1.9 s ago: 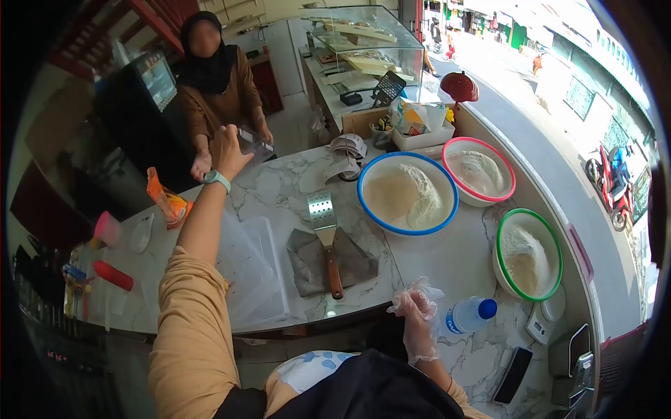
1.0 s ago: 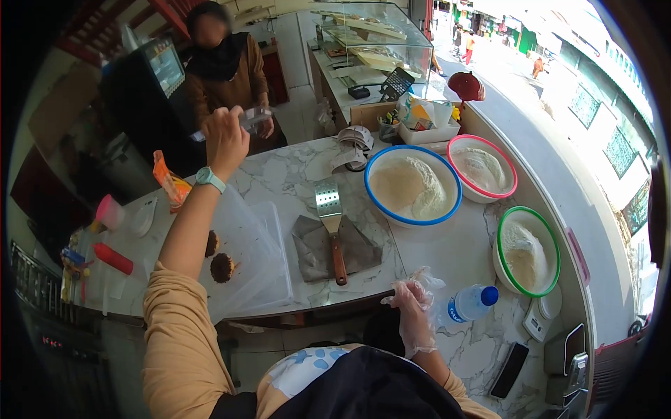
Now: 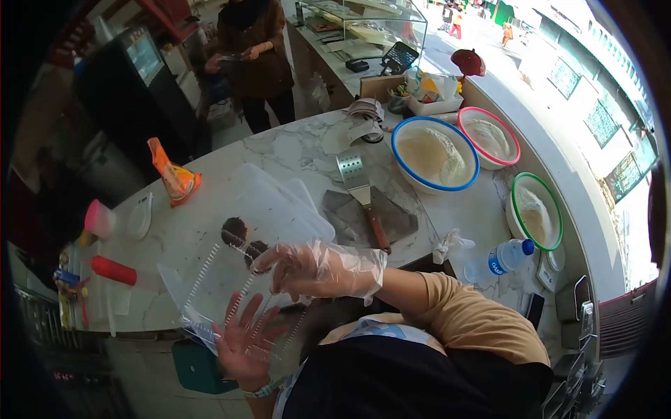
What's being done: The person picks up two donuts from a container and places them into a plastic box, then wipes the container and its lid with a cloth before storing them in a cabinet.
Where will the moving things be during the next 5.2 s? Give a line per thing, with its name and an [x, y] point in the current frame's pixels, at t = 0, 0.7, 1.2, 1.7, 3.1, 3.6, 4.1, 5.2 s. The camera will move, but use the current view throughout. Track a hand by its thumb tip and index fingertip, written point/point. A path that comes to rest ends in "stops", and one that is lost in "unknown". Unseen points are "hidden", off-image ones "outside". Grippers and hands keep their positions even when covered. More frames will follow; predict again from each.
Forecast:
clear plastic clamshell box: [241, 306] [153, 325] [151, 316] [144, 291] [162, 297] [163, 296] [160, 298] [172, 251]
chocolate sprinkle donut: [234, 231] [234, 231] [227, 232] [153, 299] [183, 310] [196, 314] [194, 319] [180, 286]
chocolate sprinkle donut: [257, 255] [257, 255] [257, 255] hidden [250, 259] [178, 291] [190, 293] [201, 252]
left hand: [220, 325]/[241, 291] [144, 340]/[147, 324] [141, 336]/[144, 316] [146, 309]/[151, 287] [153, 314]/[158, 292] [161, 314]/[166, 291] [162, 319]/[163, 293] [150, 272]/[161, 242]
right hand: [288, 281]/[264, 263] [226, 240]/[231, 189] [225, 243]/[201, 204] [153, 309]/[113, 269] [247, 274]/[228, 223] [185, 302]/[144, 246] [197, 305]/[159, 245] [411, 260]/[436, 216]

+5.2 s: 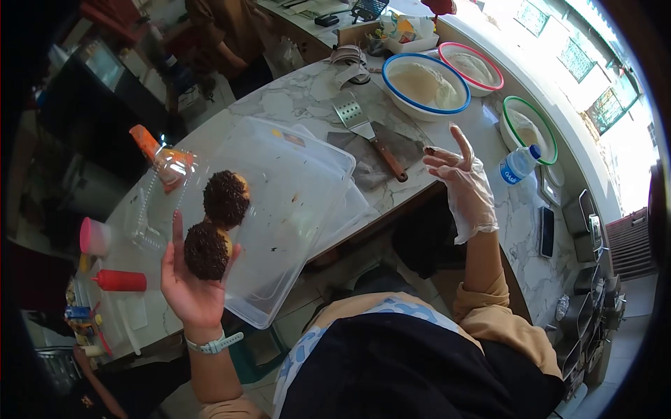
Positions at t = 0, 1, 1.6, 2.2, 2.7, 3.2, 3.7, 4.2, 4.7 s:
clear plastic clamshell box: [191, 209] [305, 80] [314, 80] stops
chocolate sprinkle donut: [207, 250] [315, 85] [323, 83] stops
chocolate sprinkle donut: [226, 198] [324, 73] stops
large clear plastic container: [270, 215] [270, 215] [270, 215] [270, 215] [263, 223] [255, 223] [249, 226] [270, 291] [270, 291]
small white wiping cloth: [468, 140] [468, 140] [481, 149] [447, 129] [250, 207] [234, 268] [228, 233] [236, 137] [269, 12]
left hand: [167, 245]/[174, 208] [295, 82]/[303, 82] [312, 28]/[295, 41] [131, 173]/[132, 163] [208, 275]/[190, 256] [209, 277]/[188, 258] [195, 275]/[173, 273] [451, 233]/[432, 222] [471, 315]/[452, 298]
right hand: [442, 166]/[451, 127] [463, 185]/[464, 159] [465, 174]/[466, 154] [449, 133]/[443, 125] [258, 195]/[256, 196] [241, 225]/[239, 226] [237, 234]/[240, 227] [250, 155]/[248, 150] [284, 8]/[284, 11]

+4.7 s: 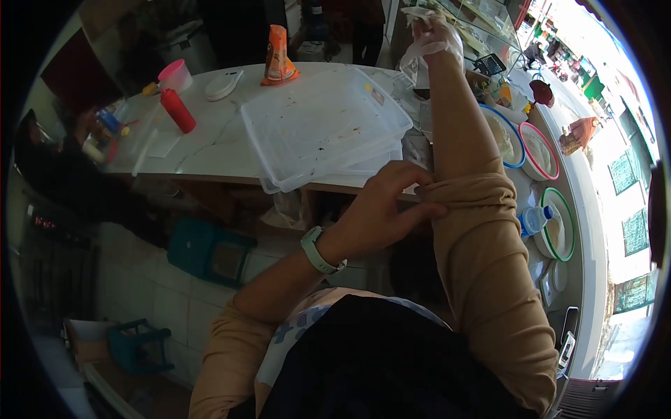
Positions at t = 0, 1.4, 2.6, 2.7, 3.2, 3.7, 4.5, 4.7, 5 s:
large clear plastic container: [323, 126] [296, 116] [312, 124] [312, 127] [320, 133] [320, 103] [302, 118] [289, 153] [320, 248]
small white wiping cloth: [417, 15] [304, 106] [290, 143] [326, 111] [272, 153] [320, 68] [258, 109] [313, 94] [234, 214]
left hand: [445, 216]/[437, 192] [250, 119]/[250, 96] [248, 119]/[249, 110] [248, 119]/[249, 111] [252, 119]/[256, 110] [258, 110]/[261, 87] [229, 157]/[237, 115] [223, 167]/[233, 132] [200, 216]/[237, 195]
right hand: [427, 16]/[426, 18] [300, 112]/[301, 113] [303, 140]/[305, 141] [331, 111]/[334, 113] [280, 155]/[282, 156] [316, 69]/[320, 68] [267, 111]/[261, 96] [296, 103]/[293, 89] [249, 222]/[244, 214]

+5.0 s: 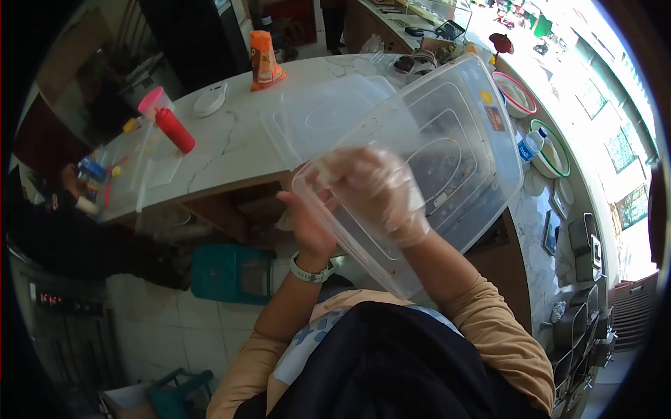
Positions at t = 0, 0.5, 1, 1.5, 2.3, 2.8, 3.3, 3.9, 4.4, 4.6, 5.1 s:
large clear plastic container: [419, 176] [432, 275] [385, 260] [316, 237] [289, 234] [289, 222] [308, 229] [326, 237] [312, 250] [323, 245] [318, 242]
small white wiping cloth: [325, 173] [402, 237] [280, 262] [264, 295] [349, 210] [334, 187] [280, 230] [322, 163] [344, 156] [274, 226] [276, 219]
left hand: [276, 191]/[310, 162] [358, 298]/[392, 236] [279, 272]/[291, 241] [211, 281]/[224, 237] [213, 301]/[204, 248] [200, 304]/[201, 253] [222, 306]/[219, 254] [237, 310]/[237, 257] [230, 300]/[232, 253] [244, 294]/[240, 250] [242, 291]/[237, 244]
right hand: [345, 174]/[342, 166] [392, 244]/[390, 232] [270, 285]/[272, 257] [273, 302]/[274, 300] [344, 218]/[338, 210] [337, 205]/[335, 197] [307, 227]/[301, 212] [335, 189]/[328, 168] [343, 171]/[333, 154] [292, 247]/[279, 230] [295, 239]/[278, 227]

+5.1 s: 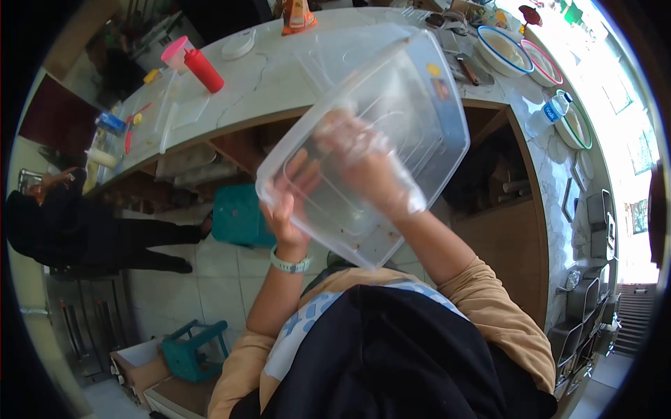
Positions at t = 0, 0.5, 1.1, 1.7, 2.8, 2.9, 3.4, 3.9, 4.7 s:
large clear plastic container: [367, 149] [334, 139] [321, 148] [327, 152] [329, 145] [325, 147] [301, 147] [315, 122] [329, 120]
small white wiping cloth: [325, 126] [320, 229] [350, 182] [295, 229] [350, 185] [313, 228] [372, 169] [297, 218] [327, 220]
left hand: [285, 195]/[280, 154] [241, 194]/[243, 159] [247, 198]/[238, 158] [254, 200]/[234, 152] [220, 200]/[221, 154] [216, 192]/[218, 152] [230, 213]/[205, 151] [269, 205]/[263, 166] [262, 193]/[262, 156]
right hand: [342, 148]/[326, 133] [332, 235]/[328, 230] [349, 203]/[347, 199] [306, 235]/[298, 227] [370, 194]/[361, 183] [337, 238]/[322, 228] [383, 175]/[372, 166] [322, 226]/[310, 215] [347, 206]/[333, 209]

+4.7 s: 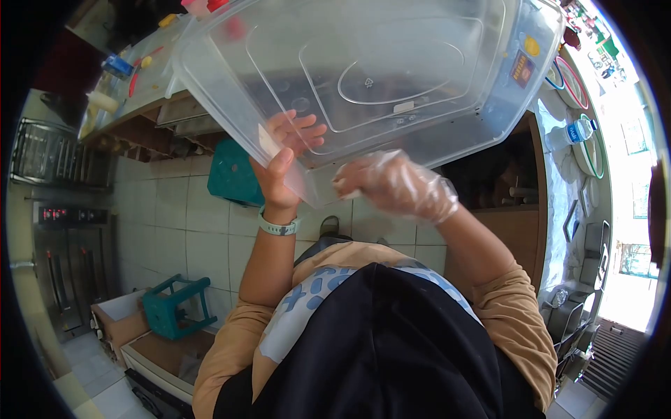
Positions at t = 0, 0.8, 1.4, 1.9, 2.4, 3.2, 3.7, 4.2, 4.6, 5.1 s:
large clear plastic container: [372, 82] [389, 84] [379, 52] [325, 69] [339, 74] [341, 67] [317, 76] [309, 86] [305, 71] [331, 71]
small white wiping cloth: [346, 189] [341, 168] [401, 130] [412, 118] [321, 178] [347, 183] [358, 179] [395, 142] [383, 158] [311, 167]
left hand: [283, 148]/[287, 108] [315, 142]/[299, 104] [273, 207]/[259, 72] [276, 141]/[281, 104] [271, 148]/[284, 103] [279, 159]/[279, 94] [253, 163]/[260, 109] [256, 164]/[254, 120] [228, 122]/[235, 93] [303, 140]/[275, 108]
right hand: [370, 177]/[355, 178] [376, 169]/[359, 157] [410, 143]/[401, 125] [412, 129]/[406, 122] [336, 183]/[332, 178] [359, 183]/[357, 181] [375, 172]/[372, 167] [392, 151]/[384, 144] [390, 170]/[382, 155] [324, 181]/[318, 170]

